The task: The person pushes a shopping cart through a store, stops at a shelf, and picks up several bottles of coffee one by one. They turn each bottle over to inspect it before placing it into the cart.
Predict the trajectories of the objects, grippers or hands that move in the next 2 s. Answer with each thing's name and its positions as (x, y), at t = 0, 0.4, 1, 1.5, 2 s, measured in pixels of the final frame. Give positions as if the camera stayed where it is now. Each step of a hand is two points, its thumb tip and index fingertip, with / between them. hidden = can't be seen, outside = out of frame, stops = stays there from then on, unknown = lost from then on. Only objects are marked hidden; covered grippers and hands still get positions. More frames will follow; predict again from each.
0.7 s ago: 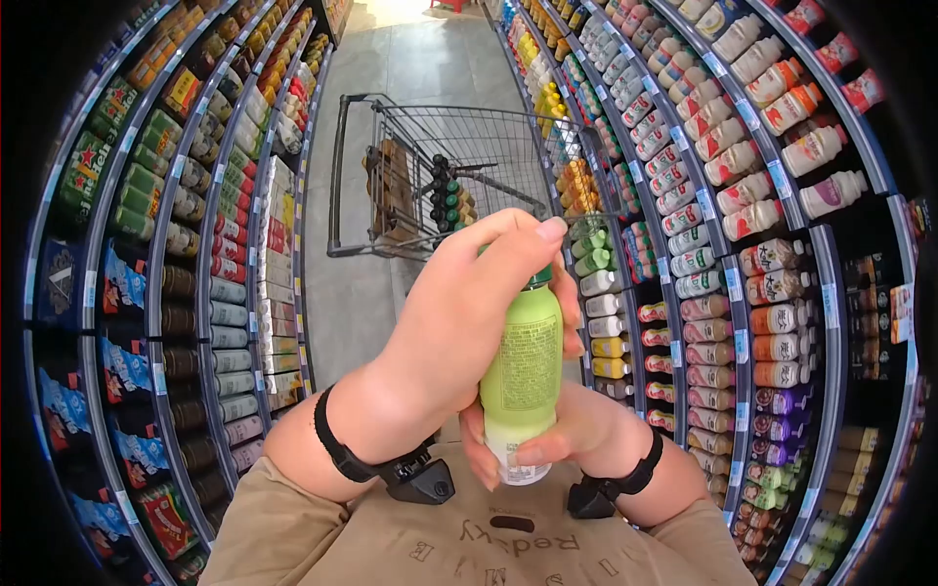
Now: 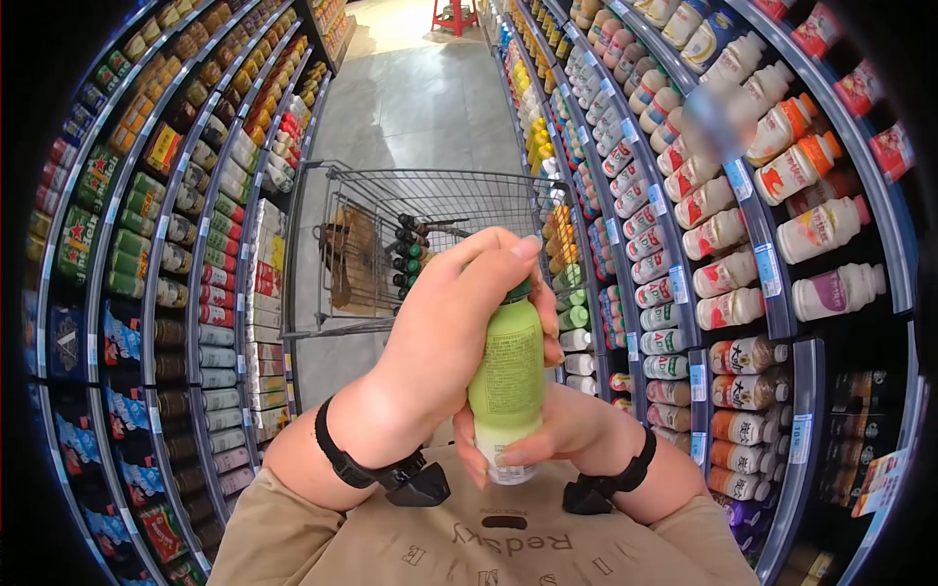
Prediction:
light green coffee bottle: (509, 378) (595, 336) (654, 345) (606, 337) (502, 260)
left hand: (525, 244)/(530, 285) (617, 210)/(615, 249) (692, 221)/(681, 258) (622, 201)/(619, 241) (447, 188)/(465, 199)
right hand: (511, 467)/(461, 435) (583, 429)/(541, 399) (627, 437)/(589, 408) (596, 423)/(549, 400) (573, 246)/(502, 255)

